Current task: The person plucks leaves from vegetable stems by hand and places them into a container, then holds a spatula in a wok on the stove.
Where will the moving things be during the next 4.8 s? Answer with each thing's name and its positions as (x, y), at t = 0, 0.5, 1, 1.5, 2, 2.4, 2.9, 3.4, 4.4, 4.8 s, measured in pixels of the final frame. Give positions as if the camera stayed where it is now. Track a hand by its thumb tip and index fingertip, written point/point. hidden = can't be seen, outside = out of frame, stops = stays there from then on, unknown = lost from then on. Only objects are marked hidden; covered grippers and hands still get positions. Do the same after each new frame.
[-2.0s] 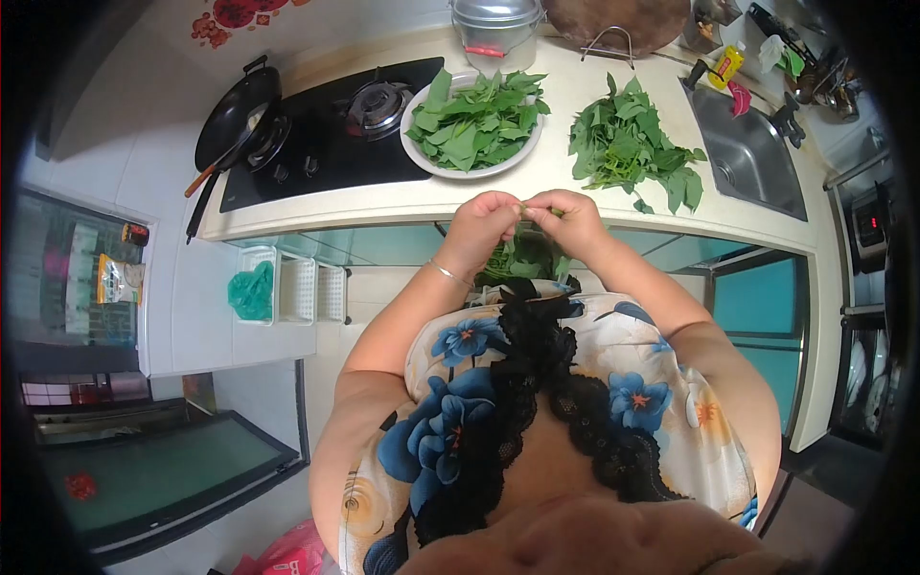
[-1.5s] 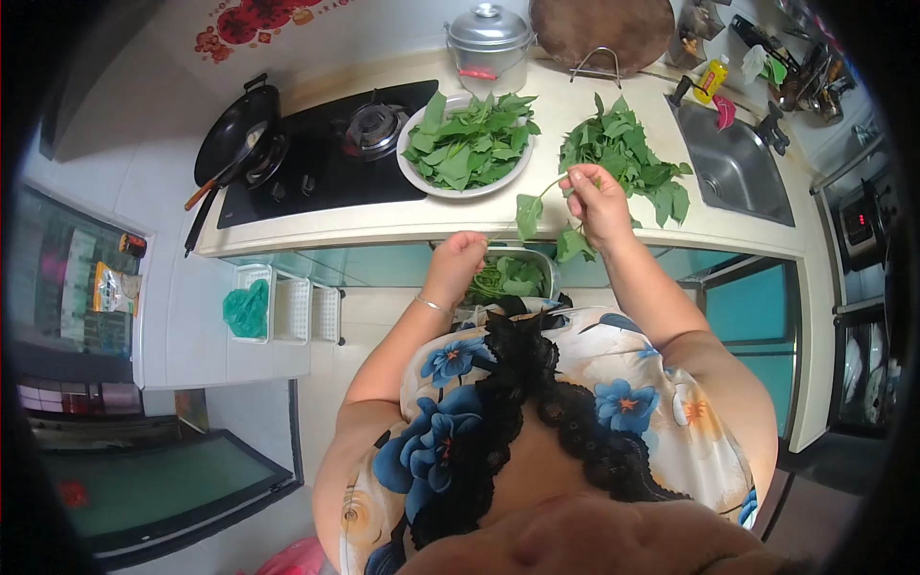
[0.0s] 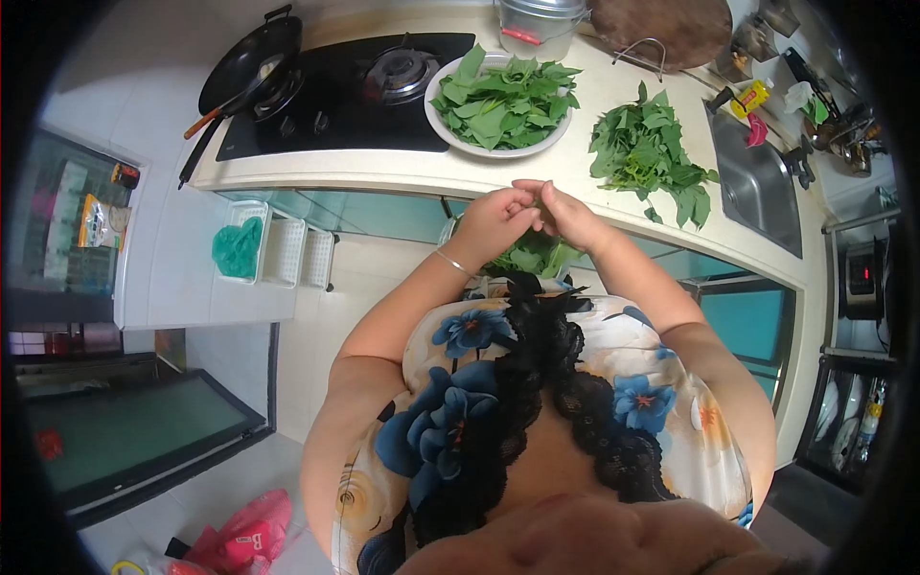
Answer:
green leaf on a thin stalk: (535, 239) (530, 232) (538, 204) (543, 209) (540, 231) (552, 183) (573, 213) (550, 208) (540, 214) (560, 169)
left hand: (529, 211)/(533, 206) (525, 204)/(525, 204) (524, 201)/(526, 194) (526, 210)/(529, 208) (531, 207)/(534, 207) (497, 204)/(500, 206) (490, 185)/(495, 183) (536, 207)/(539, 209) (530, 206)/(531, 207) (494, 207)/(495, 205)
right hand: (546, 182)/(517, 190) (533, 205)/(516, 207) (544, 204)/(539, 196) (556, 209)/(548, 204) (548, 208)/(544, 206) (605, 164)/(597, 157) (584, 181)/(578, 183) (564, 212)/(557, 205) (547, 204)/(543, 198) (627, 149)/(617, 151)

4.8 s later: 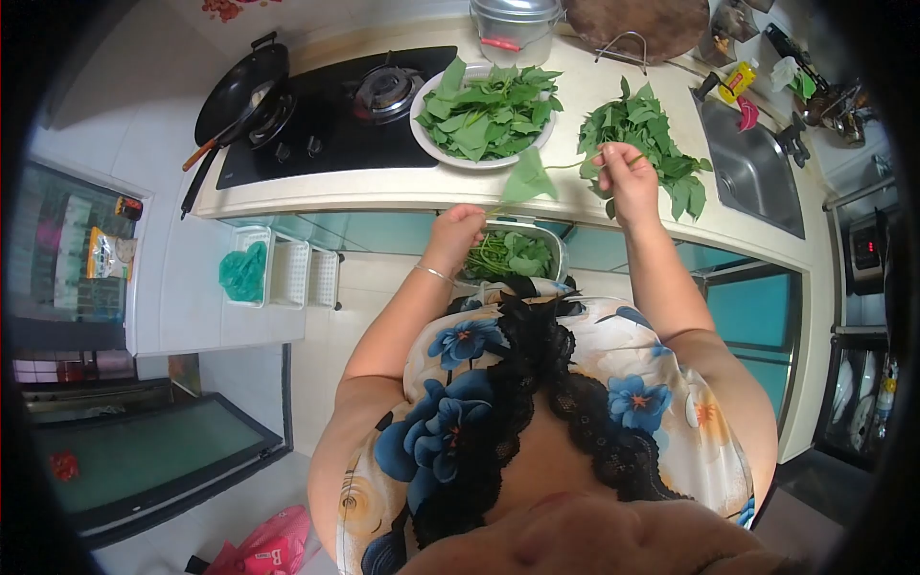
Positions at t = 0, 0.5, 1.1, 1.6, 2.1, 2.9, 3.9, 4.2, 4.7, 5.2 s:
green leaf on a thin stalk: (540, 175) (528, 53) (505, 85) hidden hidden hidden hidden hidden hidden hidden
green leaf on a thin stalk: (609, 204) (586, 161) (578, 185) (568, 219) (542, 231) (532, 233) (608, 198) (557, 216) (565, 208) (530, 224)
left hand: (483, 217)/(484, 215) (486, 235)/(485, 237) (491, 231)/(493, 230) (509, 242)/(507, 233) (532, 231)/(536, 229) (526, 219)/(530, 221) (511, 225)/(514, 225) (520, 222)/(525, 224) stops
right hand: (606, 148)/(597, 151) (576, 69)/(572, 65) (579, 136)/(551, 143) (569, 206)/(562, 200) (554, 224)/(552, 218) (542, 224)/(541, 222) (628, 164)/(620, 158) (565, 211)/(558, 206) (555, 228)/(543, 220) (543, 228)/(536, 220)

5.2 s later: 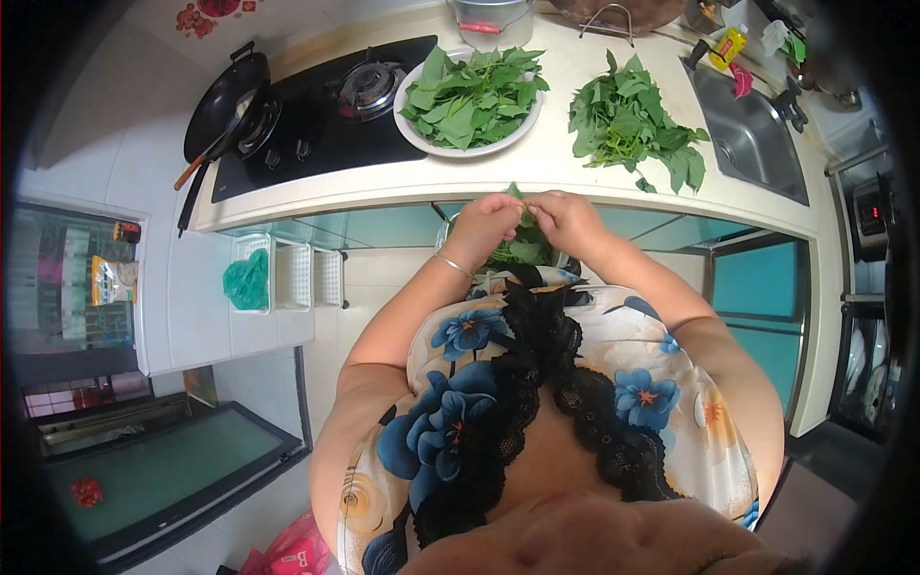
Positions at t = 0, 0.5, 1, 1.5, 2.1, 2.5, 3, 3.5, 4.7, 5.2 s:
green leaf on a thin stalk: (522, 210) (520, 194) (552, 137) (491, 77) hidden hidden hidden hidden hidden hidden
long leafy vegetable stem: hidden hidden hidden hidden hidden hidden hidden (641, 140) (562, 166) (555, 218)
left hand: (519, 211)/(524, 210) (506, 212)/(509, 212) (488, 227)/(487, 230) (482, 233)/(481, 235) (449, 251)/(449, 251) (422, 268)/(423, 267) (467, 243)/(464, 245) (496, 217)/(500, 212) (562, 206)/(568, 190) (544, 212)/(547, 204)
right hand: (536, 212)/(527, 205) (561, 178)/(552, 177) (600, 132)/(587, 129) (508, 73)/(509, 67) (469, 107)/(474, 95) (464, 102)/(474, 73) (631, 151)/(626, 157) (647, 130)/(646, 138) (611, 209)/(615, 204) (573, 238)/(576, 237)

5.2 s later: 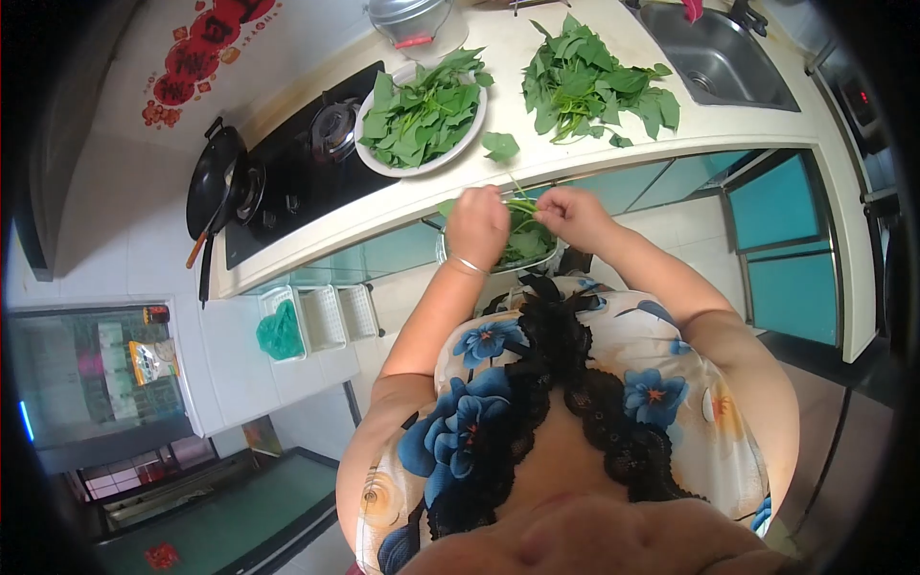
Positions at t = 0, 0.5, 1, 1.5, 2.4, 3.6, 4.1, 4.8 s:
long leafy vegetable stem: (515, 204) (474, 224) (479, 244) (524, 229) (515, 241) (538, 167) (418, 118) hidden
left hand: (500, 201)/(500, 193) (396, 251)/(397, 241) (422, 263)/(426, 253) (512, 225)/(519, 215) (502, 234)/(508, 236) (476, 240)/(481, 236) (455, 263)/(452, 257) (487, 247)/(484, 222)
right hand: (540, 218)/(544, 216) (518, 223)/(517, 217) (529, 231)/(526, 222) (535, 231)/(533, 220) (526, 233)/(518, 229) (572, 127)/(563, 124) (445, 146)/(432, 123) (619, 255)/(620, 243)

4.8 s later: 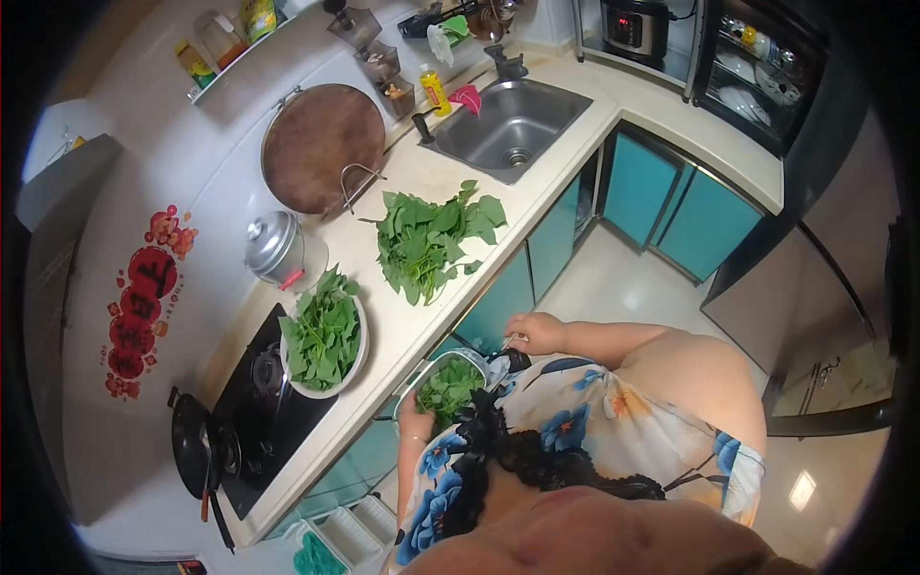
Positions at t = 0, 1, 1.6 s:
left hand: (427, 406)/(413, 390) (377, 473)/(361, 478) (255, 516)/(252, 518)
right hand: (514, 346)/(510, 337) (477, 383)/(472, 382) (407, 440)/(409, 432)

